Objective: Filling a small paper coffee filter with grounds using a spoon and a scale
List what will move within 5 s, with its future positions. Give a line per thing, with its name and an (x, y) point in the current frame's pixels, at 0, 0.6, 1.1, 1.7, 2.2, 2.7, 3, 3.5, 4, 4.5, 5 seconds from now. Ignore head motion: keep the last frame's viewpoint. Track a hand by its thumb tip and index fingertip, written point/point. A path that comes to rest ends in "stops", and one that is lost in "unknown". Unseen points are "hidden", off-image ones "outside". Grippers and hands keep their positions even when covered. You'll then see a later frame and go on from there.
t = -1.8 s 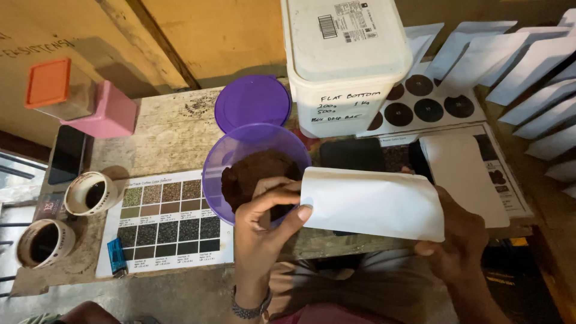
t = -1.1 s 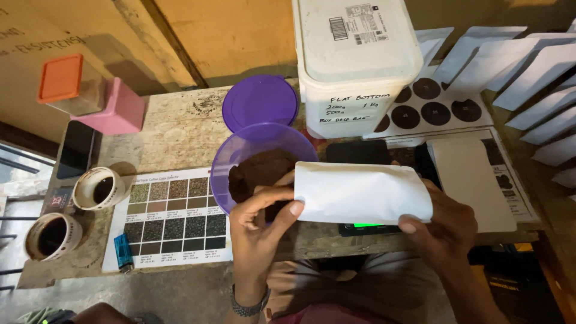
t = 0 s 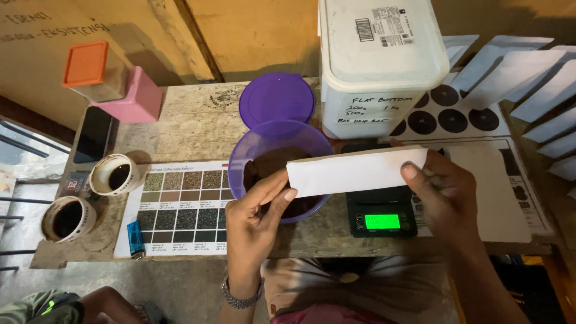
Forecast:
white paper pouch: (356, 172) (341, 176) (345, 167) (340, 173) (326, 165) (316, 160) (314, 161) (303, 138) (242, 142) (210, 138) (202, 142)
left hand: (293, 195)/(288, 169) (282, 188)/(285, 189) (289, 196)/(286, 183) (282, 184)/(284, 181) (265, 175)/(268, 171) (256, 170)/(256, 165) (247, 171)/(250, 168) (235, 165)/(215, 141) (278, 157)/(268, 134) (259, 155)/(228, 131) (246, 160)/(225, 133)
right hand: (409, 167)/(398, 158) (392, 173)/(384, 153) (396, 158)/(429, 184) (392, 168)/(377, 153) (379, 160)/(366, 153) (369, 155)/(355, 151) (370, 164)/(358, 156) (353, 177)/(342, 147) (300, 203)/(283, 169) (309, 195)/(310, 189) (277, 147)/(287, 155)

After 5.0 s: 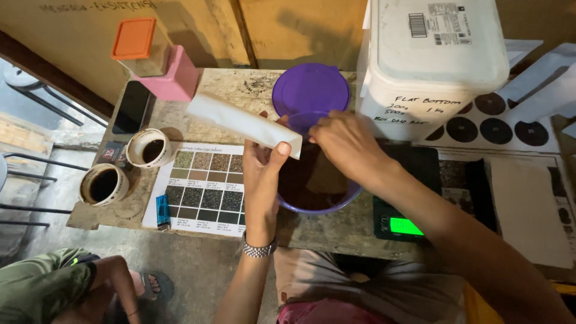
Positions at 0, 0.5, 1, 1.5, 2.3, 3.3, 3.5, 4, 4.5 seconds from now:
dark-handled spoon: hidden hidden hidden (310, 161) (323, 182) (329, 171) (328, 168) hidden hidden
right hand: (313, 137)/(322, 147) (317, 136)/(320, 139) (302, 144)/(306, 146) (325, 154)/(318, 158) (334, 183)/(331, 181) (347, 177)/(345, 180) (333, 160)/(335, 162) (312, 166)/(318, 164) (303, 167)/(312, 164)

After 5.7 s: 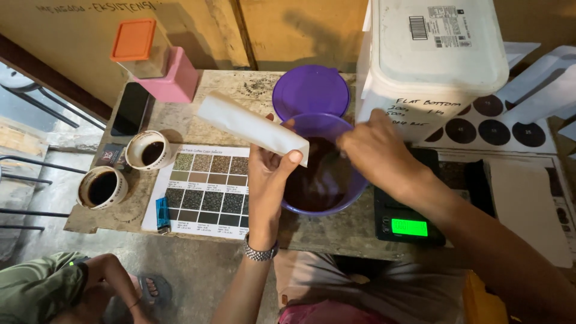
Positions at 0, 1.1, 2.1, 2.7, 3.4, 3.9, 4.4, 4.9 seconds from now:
dark-handled spoon: (342, 155) hidden (339, 167) hidden hidden (324, 158) (331, 155) (316, 156)
right hand: (342, 153)/(349, 152) (339, 139)/(344, 154) (342, 138)/(348, 158) (322, 163)/(329, 166) (317, 168)/(318, 171) (326, 154)/(334, 163) (342, 153)/(341, 154) (320, 151)/(321, 151)

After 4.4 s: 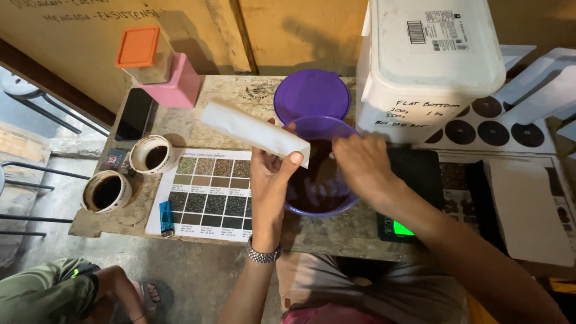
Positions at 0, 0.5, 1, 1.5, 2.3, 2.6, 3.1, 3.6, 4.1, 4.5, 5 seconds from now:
white paper pouch: (255, 132) (248, 135) (246, 134) (260, 138) (268, 141) (277, 143) (286, 149) (286, 148) (283, 147) (297, 151) (294, 148)
dark-handled spoon: (331, 157) (316, 158) (335, 159) (356, 160) (351, 160) (347, 161) (341, 163) (348, 149) (358, 150) (351, 166) (357, 154)
left hand: (303, 156)/(274, 126) (295, 149)/(271, 129) (263, 140)/(274, 132) (277, 147)/(284, 146) (290, 153)/(292, 147) (298, 153)/(299, 147) (318, 155)/(307, 142) (303, 152)/(314, 145) (295, 155)/(312, 150) (316, 158)/(323, 149) (305, 152)/(322, 147)
right hand: (342, 155)/(342, 156) (320, 153)/(322, 153) (349, 159)/(344, 156) (382, 165)/(372, 155) (375, 164)/(364, 157) (364, 164)/(356, 158) (346, 158)/(342, 153) (359, 145)/(352, 149) (382, 149)/(379, 152) (350, 154)/(348, 162) (367, 154)/(367, 155)

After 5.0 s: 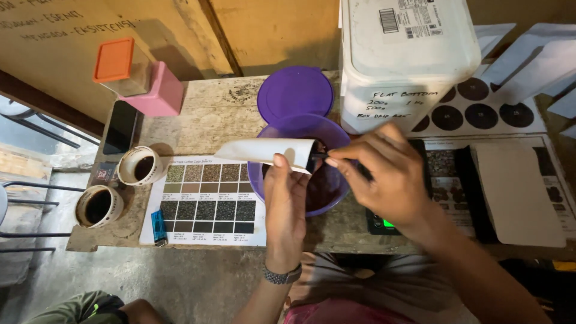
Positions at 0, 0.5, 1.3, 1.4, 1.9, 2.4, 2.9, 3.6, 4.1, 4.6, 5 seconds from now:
white paper pouch: (265, 152) (263, 154) (228, 156) (229, 157) (230, 156) (218, 163) (228, 159) (244, 158) (255, 160) (255, 159) (264, 161)
dark-handled spoon: (320, 156) (320, 155) (325, 157) (321, 161) (302, 167) (314, 165) (335, 152) (315, 158) (306, 159) (312, 168) (310, 165)
left hand: (274, 157)/(297, 149) (268, 158)/(293, 143) (248, 161)/(255, 149) (250, 160)/(255, 147) (251, 160)/(257, 147) (234, 163)/(243, 154) (244, 160)/(267, 167) (264, 163)/(276, 163) (262, 166)/(281, 150) (265, 170)/(284, 146) (283, 172)/(293, 157)
right hand: (332, 155)/(331, 156) (332, 155)/(331, 155) (332, 156)/(335, 158) (331, 157)/(335, 163) (305, 164)/(304, 165) (318, 164)/(316, 161) (356, 152)/(353, 146) (322, 159)/(325, 153) (316, 157)/(308, 161) (328, 173)/(327, 164) (316, 160)/(309, 160)

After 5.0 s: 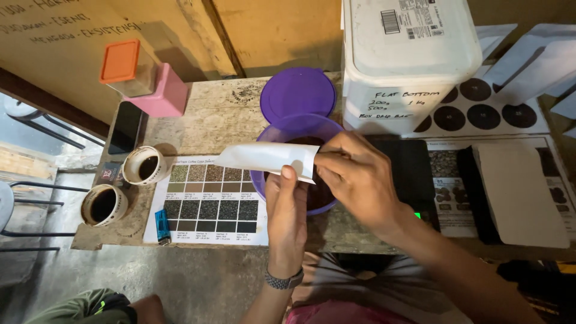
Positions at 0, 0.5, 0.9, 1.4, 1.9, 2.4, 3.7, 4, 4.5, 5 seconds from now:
white paper pouch: (267, 158) (257, 158) (271, 156) (274, 155) (265, 157) (266, 155) (238, 155) (239, 155) (242, 154) (231, 158)
dark-handled spoon: (313, 162) (310, 158) (322, 160) (318, 160) (319, 155) (319, 157) (335, 154) (324, 155) (310, 156) (317, 159)
left hand: (286, 169)/(296, 155) (263, 160)/(289, 144) (291, 155)/(290, 153) (251, 162)/(290, 136) (241, 157)/(279, 136) (263, 157)/(279, 152) (241, 155)/(246, 137) (243, 155)/(248, 135) (247, 155)/(249, 141) (235, 157)/(233, 141)
right hand: (318, 158)/(311, 157) (322, 156)/(321, 158) (318, 159)/(328, 152) (316, 150)/(312, 150) (324, 157)/(327, 145) (320, 157)/(320, 152) (340, 148)/(342, 150) (337, 149)/(334, 154) (314, 158)/(318, 154) (323, 158)/(323, 159)

